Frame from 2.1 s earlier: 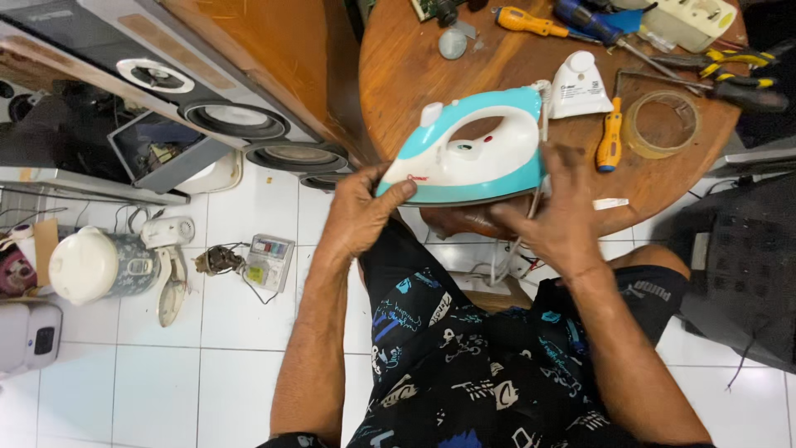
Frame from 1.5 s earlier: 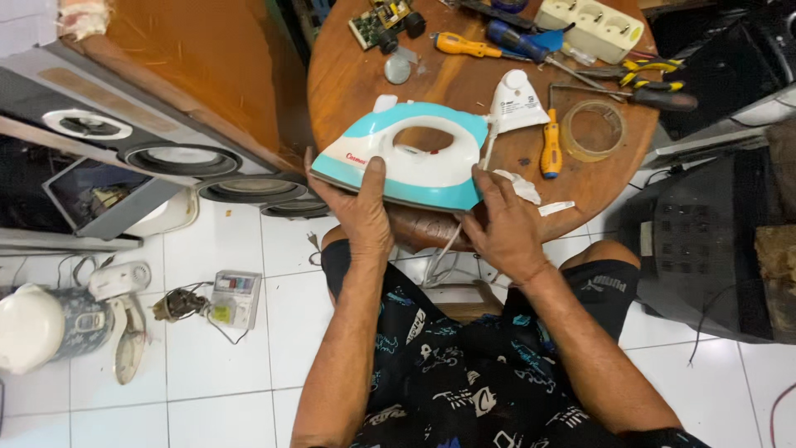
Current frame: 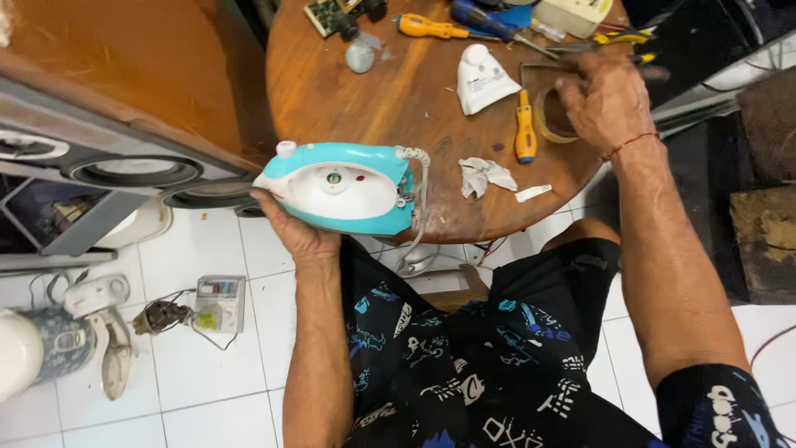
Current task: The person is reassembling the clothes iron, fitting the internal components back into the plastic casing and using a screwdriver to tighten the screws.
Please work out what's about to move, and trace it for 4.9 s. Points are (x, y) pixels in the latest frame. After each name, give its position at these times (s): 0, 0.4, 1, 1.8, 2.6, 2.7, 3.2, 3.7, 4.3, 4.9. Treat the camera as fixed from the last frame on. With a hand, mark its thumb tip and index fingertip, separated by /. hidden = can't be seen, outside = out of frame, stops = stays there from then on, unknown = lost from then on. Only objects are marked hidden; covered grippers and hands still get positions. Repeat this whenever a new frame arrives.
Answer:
turquoise and white clothes iron: (338, 189) (352, 186) (361, 193) (362, 183) (372, 177) stops
round gray dial knob: (359, 57) (359, 57) (359, 57) (368, 48) (502, 259) (439, 284) (463, 264) (421, 263) (449, 262) (450, 247)
crumpled white tissue: (485, 177) (485, 177) (485, 177) (485, 177) (485, 177) (485, 177) (485, 177) (480, 171) (445, 293) (439, 260)
left hand: (254, 195)/(289, 152) (263, 198)/(305, 151) (262, 212)/(304, 161) (287, 187)/(266, 183) (271, 255)/(323, 187) (408, 269)/(431, 256) (456, 267)/(462, 237) (407, 282)/(420, 230) (449, 284)/(445, 243) (434, 254)/(438, 226)
right hand: (564, 83)/(562, 59) (567, 307)/(501, 293) (487, 173)/(476, 143) (376, 78)/(375, 38) (488, 268)/(512, 234) (458, 303)/(484, 253) (456, 285)/(470, 240) (490, 183)/(482, 169) (465, 294)/(455, 289) (469, 258)/(459, 251)

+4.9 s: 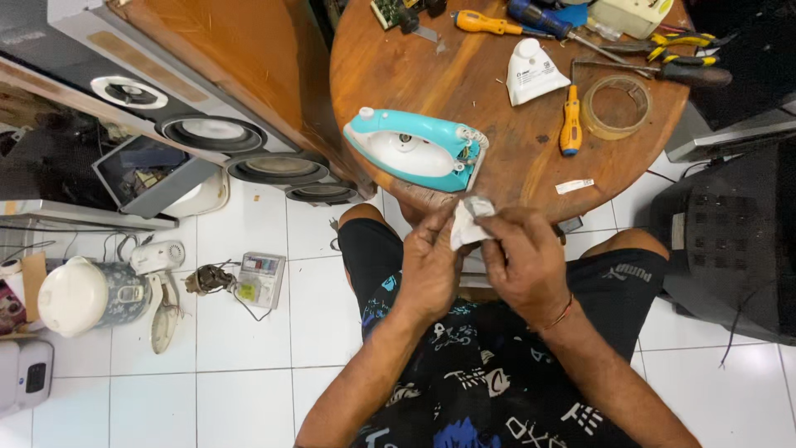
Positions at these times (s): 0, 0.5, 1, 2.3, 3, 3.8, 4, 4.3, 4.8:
round gray dial knob: (479, 210) (483, 222) (472, 222) (470, 225) hidden hidden (470, 214) (468, 209) hidden
crumpled white tissue: (468, 224) (527, 185) (465, 241) (502, 218) (482, 233) (467, 218) (488, 191) (548, 202) (488, 224)
left hand: (463, 216)/(470, 193) (470, 225)/(482, 202) (486, 258)/(494, 249) (471, 229)/(465, 207) (479, 232)/(470, 225) (470, 224)/(469, 203) (473, 221)/(470, 200) (465, 213)/(463, 199) (471, 240)/(481, 223)
right hand: (497, 224)/(487, 215) (538, 203)/(535, 200) (489, 242)/(475, 236) (513, 222)/(509, 211) (510, 226)/(497, 216) (501, 225)/(494, 216) (501, 216)/(499, 209) (548, 218)/(547, 219) (495, 231)/(501, 224)

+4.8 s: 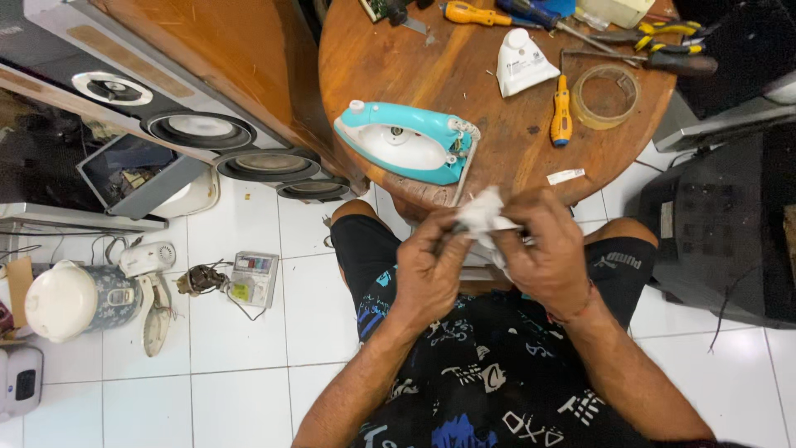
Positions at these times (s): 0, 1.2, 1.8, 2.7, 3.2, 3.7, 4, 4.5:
turquoise and white clothes iron: (405, 142) (405, 142) (405, 142) (425, 145) (431, 150) (431, 154) (432, 157) (434, 149)
round gray dial knob: hidden (463, 212) (429, 201) (486, 161) (497, 176) (475, 167) (452, 159) (456, 135)
crumpled white tissue: (483, 217) (450, 228) (494, 121) stops
left hand: (466, 233)/(476, 216) (446, 217)/(450, 196) (444, 216)/(426, 187) (398, 150)/(371, 124) (407, 163)/(375, 140) (408, 171)/(380, 142) (419, 171)/(389, 146) (425, 159)/(391, 140)
right hand: (490, 223)/(495, 217) (469, 238)/(463, 230) (452, 234)/(427, 207) (508, 172)/(488, 141) (521, 193)/(505, 151) (474, 191)/(486, 164) (462, 172)/(463, 158) (471, 140)/(466, 130)

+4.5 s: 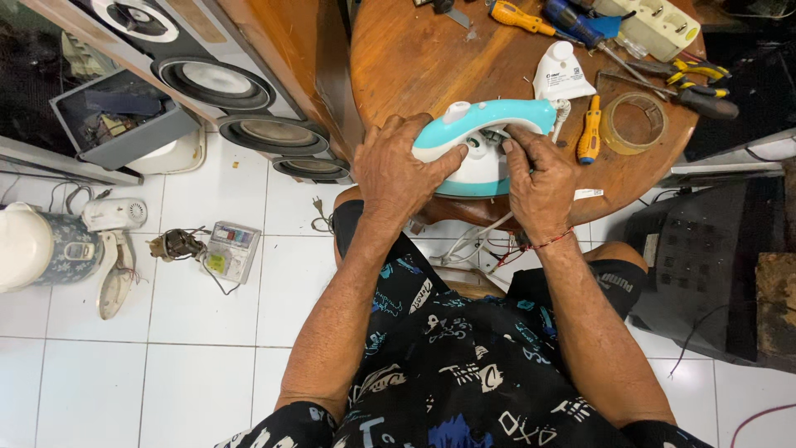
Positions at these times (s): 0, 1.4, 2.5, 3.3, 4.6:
turquoise and white clothes iron: (480, 147) (480, 147) (485, 146) (466, 148) (464, 149)
round gray dial knob: (496, 137) (475, 145) hidden (453, 142) (453, 144)
left hand: (470, 155)/(433, 131) (465, 156)/(434, 132) (474, 160)/(440, 134) (433, 152)/(416, 117) (447, 159)/(436, 137)
right hand: (512, 144)/(508, 134) (483, 154)/(480, 151) (471, 181)/(471, 154) (508, 182)/(513, 150) (499, 155)/(499, 123)

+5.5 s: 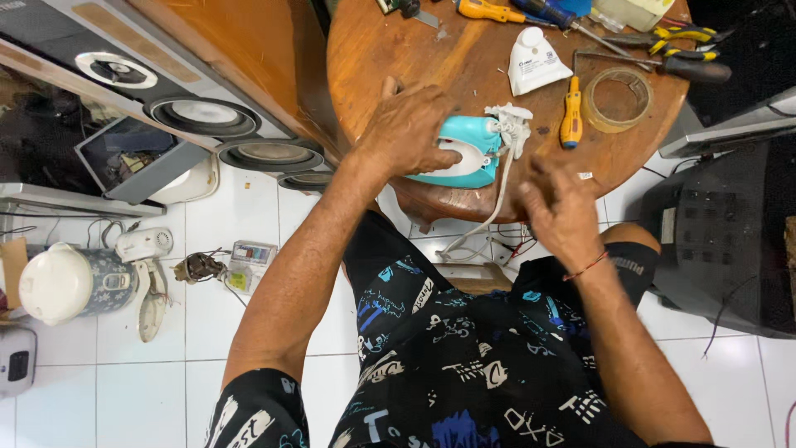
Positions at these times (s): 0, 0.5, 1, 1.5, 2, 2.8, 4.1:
turquoise and white clothes iron: (443, 149) (440, 148) (434, 149) (432, 149) (426, 138) (400, 140) (402, 152)
left hand: (454, 164)/(446, 129) (467, 188)/(436, 152) (492, 192)/(470, 140) (493, 177)/(457, 129) (477, 148)/(431, 116) (342, 127)/(348, 93) (388, 174)/(365, 131)
right hand: (526, 193)/(533, 165) (512, 203)/(515, 181) (521, 184)/(519, 168) (496, 180)/(498, 171) (480, 210)/(485, 185) (519, 144)/(518, 131) (450, 180)/(451, 177)

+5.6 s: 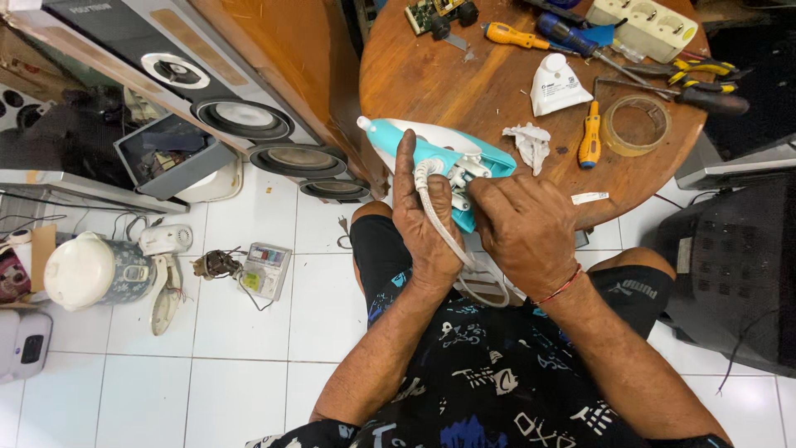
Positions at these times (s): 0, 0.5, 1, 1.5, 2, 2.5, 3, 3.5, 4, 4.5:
turquoise and white clothes iron: (442, 165) (437, 173) (421, 170) (421, 170) (436, 168) (451, 168) (450, 170) (436, 162) (437, 158) (455, 153)
white plastic rear cover with label: (557, 86) (557, 86) (553, 83) (555, 78) (548, 87) (484, 180) (476, 179) (499, 163) (500, 159) (497, 177)
left hand: (432, 178)/(396, 136) (397, 171)/(384, 139) (363, 170)/(362, 134) (355, 165)/(366, 131) (376, 139)/(377, 124) (417, 147)/(413, 122) (423, 152)/(420, 125) (449, 167)/(419, 109) (465, 172)/(419, 107) (477, 185)/(428, 105)
right hand: (479, 195)/(469, 191) (486, 225)/(469, 193) (534, 121)/(575, 77) (545, 122)/(580, 75) (555, 130)/(572, 99) (493, 233)/(513, 172) (483, 237)/(497, 178) (503, 214)/(515, 151) (504, 215)/(518, 159) (512, 233)/(527, 141)

